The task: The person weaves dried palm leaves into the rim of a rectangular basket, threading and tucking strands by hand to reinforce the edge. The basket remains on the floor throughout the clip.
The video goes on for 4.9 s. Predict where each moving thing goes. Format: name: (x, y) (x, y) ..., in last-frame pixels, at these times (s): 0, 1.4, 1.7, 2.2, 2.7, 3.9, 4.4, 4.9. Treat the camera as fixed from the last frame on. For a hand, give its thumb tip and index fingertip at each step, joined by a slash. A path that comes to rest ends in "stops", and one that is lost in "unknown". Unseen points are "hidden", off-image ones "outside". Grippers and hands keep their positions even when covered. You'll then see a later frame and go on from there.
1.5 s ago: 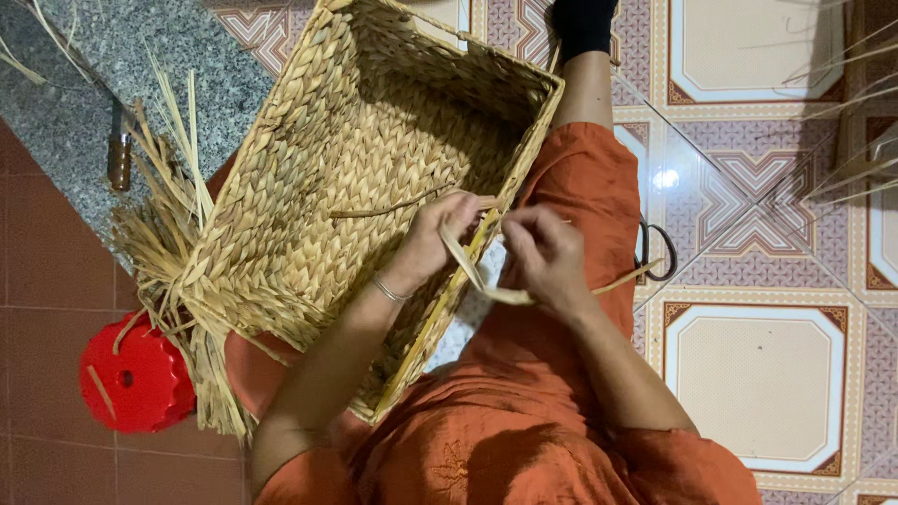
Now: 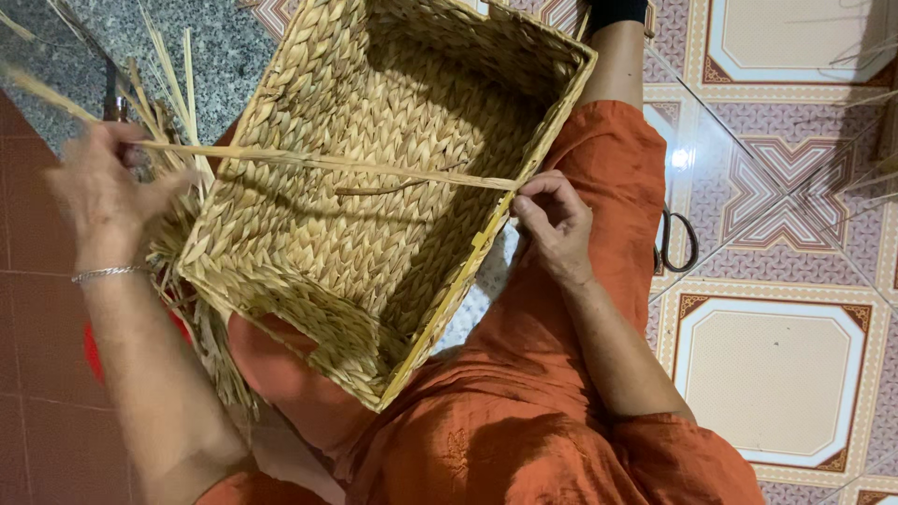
long dried palm leaf strand: (281, 157) (329, 125) (332, 119) (327, 145) (338, 115) (340, 134) (478, 184) (635, 318)
left hand: (163, 152)/(115, 133) (493, 185)/(491, 172) (500, 193)/(497, 181) (497, 199)/(497, 185) (501, 192)/(496, 184) (505, 192)/(502, 189) (509, 194)/(507, 187) (500, 198)/(502, 191)
right hand: (521, 200)/(524, 196) (517, 204)/(524, 198) (516, 203)/(523, 198) (515, 205)/(526, 199) (513, 203)/(524, 196) (515, 213)/(521, 216) (648, 303)/(642, 310) (716, 392)/(732, 400)

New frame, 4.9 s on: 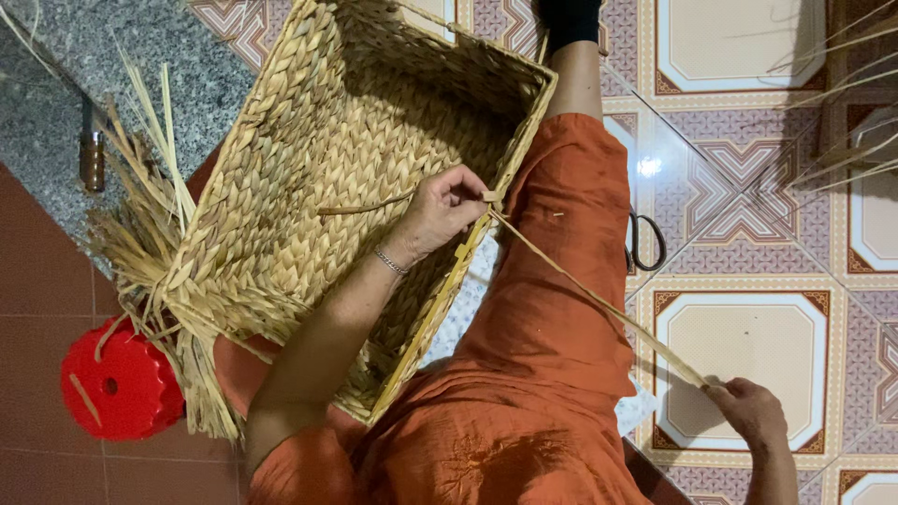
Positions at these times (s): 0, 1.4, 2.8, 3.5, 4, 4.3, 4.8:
long dried palm leaf strand: (617, 314) (612, 327) (484, 218) (283, 152) (248, 162) (238, 149) (236, 160)
left hand: (482, 205)/(483, 198) (480, 216)/(483, 210) (429, 177)/(450, 191) (155, 136)/(160, 128) (147, 132)/(77, 123) (156, 148)/(116, 109) (150, 156)/(131, 129)
right hand: (700, 383)/(716, 390) (522, 263)/(526, 270) (484, 202)/(487, 195) (497, 213)/(498, 163) (495, 227)/(490, 208) (523, 221)/(476, 202) (495, 208)/(501, 210)

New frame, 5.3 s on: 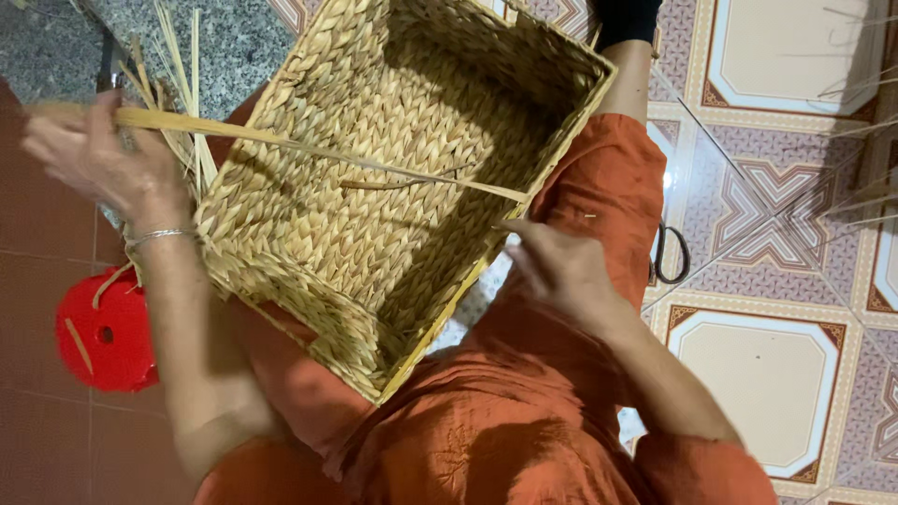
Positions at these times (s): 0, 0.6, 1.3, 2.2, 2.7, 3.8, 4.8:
long dried palm leaf strand: (278, 140) (332, 103) (359, 103) (381, 89) (522, 227) (631, 300) (585, 326)
left hand: (133, 115)/(131, 107) (460, 189)/(459, 173) (502, 217)/(499, 199) (508, 213)/(508, 203) (506, 208)/(513, 197) (525, 223)/(529, 186) (498, 221)/(496, 229)
right hand: (516, 255)/(515, 233) (525, 213)/(534, 207) (518, 212)/(533, 208) (522, 222)/(523, 225) (665, 307)/(662, 303) (530, 256)/(545, 230) (575, 295)/(570, 317)

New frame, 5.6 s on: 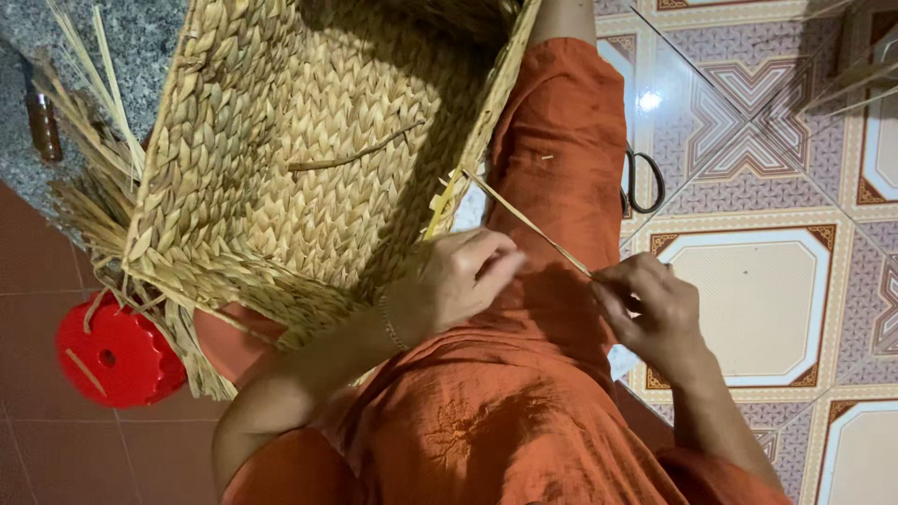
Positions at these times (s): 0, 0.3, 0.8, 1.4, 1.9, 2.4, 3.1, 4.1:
long dried palm leaf strand: (582, 269) (561, 301) (557, 293) (570, 314) (575, 312) (576, 302) (551, 287) (486, 292)
left hand: (519, 246)/(514, 240) (530, 259)/(536, 254) (532, 268)/(534, 248) (553, 299)/(559, 286) (544, 282)/(548, 261) (529, 251)/(545, 257) (496, 219)/(512, 219) (444, 161)/(444, 156)
right hand: (600, 289)/(606, 282) (563, 312)/(569, 312) (573, 306)/(567, 294) (588, 331)/(587, 325) (596, 331)/(592, 325) (615, 363)/(628, 338) (569, 300)/(572, 313) (516, 232)/(516, 238)

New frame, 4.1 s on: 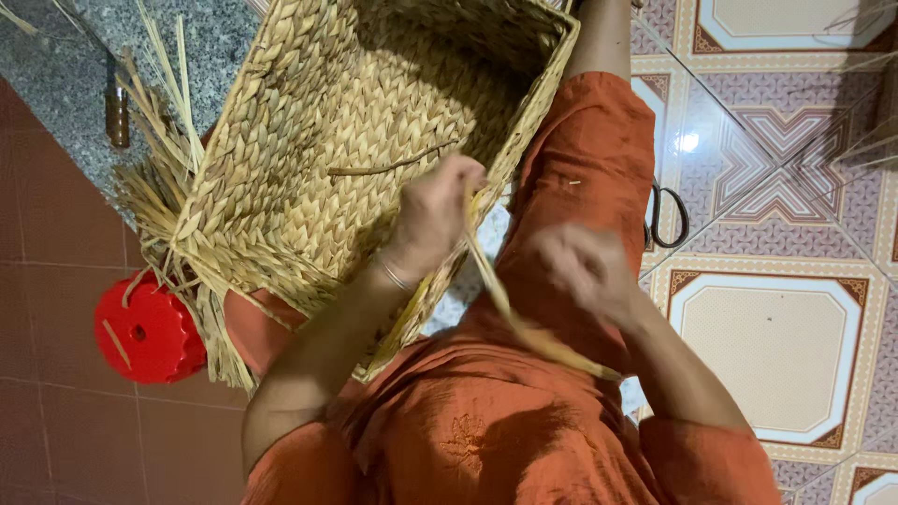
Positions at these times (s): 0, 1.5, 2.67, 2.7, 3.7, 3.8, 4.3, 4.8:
long dried palm leaf strand: (505, 309) (237, 83) (330, 103) (331, 103) (326, 95) (333, 91) (505, 200) (641, 282)
left hand: (476, 178)/(477, 173) (141, 45)/(56, 35) (468, 181)/(466, 168) (469, 181)/(465, 168) (476, 188)/(483, 172) (478, 190)/(486, 179) (472, 194)/(483, 172) (484, 186)/(487, 175)
right hand: (540, 252)/(539, 257) (505, 178)/(502, 174) (509, 192)/(519, 170) (507, 195)/(518, 171) (503, 201)/(506, 189) (502, 207)/(504, 196) (632, 272)/(640, 279) (739, 358)/(753, 363)

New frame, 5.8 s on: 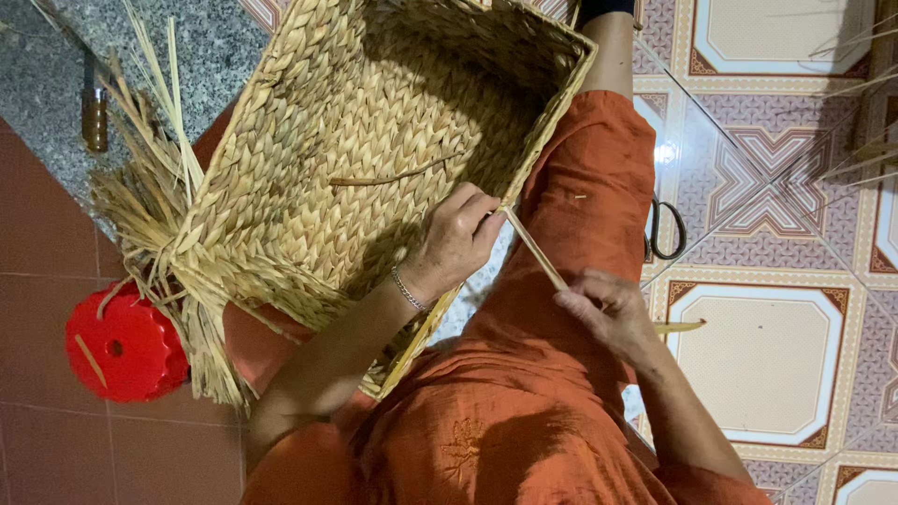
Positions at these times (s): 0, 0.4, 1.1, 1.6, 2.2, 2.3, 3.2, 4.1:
long dried palm leaf strand: (572, 295) (564, 309) (474, 268) (300, 157) (294, 150) (290, 138) (315, 98) (368, 64)
left hand: (502, 216)/(498, 205) (504, 216)/(501, 203) (449, 189)/(467, 189) (245, 135)/(256, 131) (207, 118)/(158, 78) (220, 134)/(185, 96) (476, 197)/(475, 188) (500, 198)/(495, 192)
right hand: (558, 299)/(561, 307) (555, 311)/(559, 321) (512, 202)/(504, 176) (508, 198)/(504, 169) (507, 211)/(527, 191) (507, 208)/(526, 192) (506, 208)/(521, 202) (509, 210)/(520, 204)

